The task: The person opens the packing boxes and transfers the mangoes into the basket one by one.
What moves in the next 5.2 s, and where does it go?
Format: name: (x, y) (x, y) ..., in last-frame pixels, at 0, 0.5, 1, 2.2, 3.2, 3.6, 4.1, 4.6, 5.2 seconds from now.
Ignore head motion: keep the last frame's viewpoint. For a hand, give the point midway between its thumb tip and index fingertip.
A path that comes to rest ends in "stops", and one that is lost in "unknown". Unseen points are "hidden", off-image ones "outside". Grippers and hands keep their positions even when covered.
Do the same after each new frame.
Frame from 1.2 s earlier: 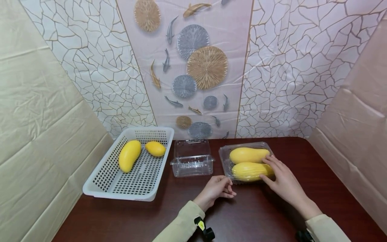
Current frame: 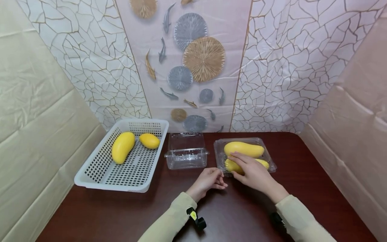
right hand: (233, 165) (228, 164) (227, 163) (228, 158) (237, 145) (242, 139) (251, 132) (268, 124) (276, 116)

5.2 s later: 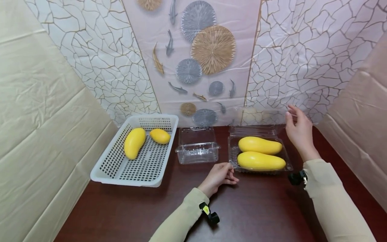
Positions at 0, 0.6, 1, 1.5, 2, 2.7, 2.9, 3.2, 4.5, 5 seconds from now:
right hand: (292, 108) (287, 112) (283, 116) (280, 122) (279, 125) (278, 131) (279, 133) (280, 135) (283, 149) (283, 149)

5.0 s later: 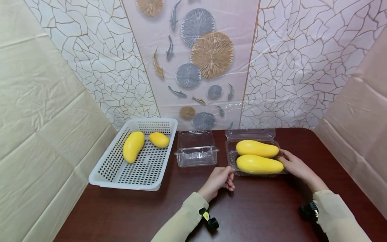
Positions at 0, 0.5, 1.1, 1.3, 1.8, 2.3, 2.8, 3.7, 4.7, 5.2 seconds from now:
left hand: (237, 174) (242, 168) (256, 158) (258, 157) (263, 159) (263, 163) (263, 163) (263, 162) (263, 160) (265, 158)

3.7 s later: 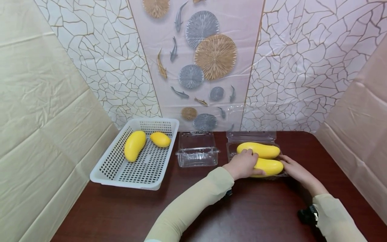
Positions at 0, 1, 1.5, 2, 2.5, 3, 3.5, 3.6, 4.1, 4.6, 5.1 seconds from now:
long yellow mango: (261, 167) (263, 165) (264, 161) (269, 157) (267, 150) (257, 138) (230, 128) (225, 128) (196, 128) (170, 127) (149, 137)
left hand: (263, 164) (263, 162) (266, 160) (268, 156) (267, 149) (257, 137) (233, 127) (228, 127) (201, 127) (176, 126) (154, 134)

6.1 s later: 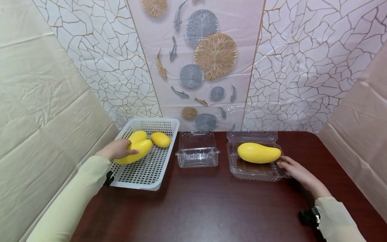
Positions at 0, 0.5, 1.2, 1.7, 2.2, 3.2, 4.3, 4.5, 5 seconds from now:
long yellow mango: (134, 153) (131, 162) stops
left hand: (140, 149) (138, 157) (136, 154) (142, 148) (161, 141) (205, 134) (245, 135) (247, 139) (248, 148)

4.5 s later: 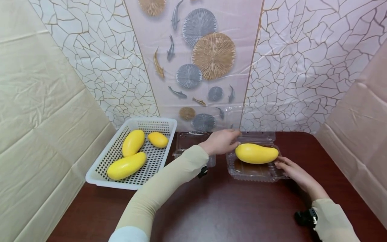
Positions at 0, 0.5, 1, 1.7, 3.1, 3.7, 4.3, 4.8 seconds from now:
long yellow mango: (256, 154) (256, 154) (258, 154) (259, 154) (258, 164) (257, 162) (257, 164) (256, 166)
left hand: (244, 139) (246, 148) (249, 155) (253, 155) (258, 163) (257, 160) (257, 163) (257, 166)

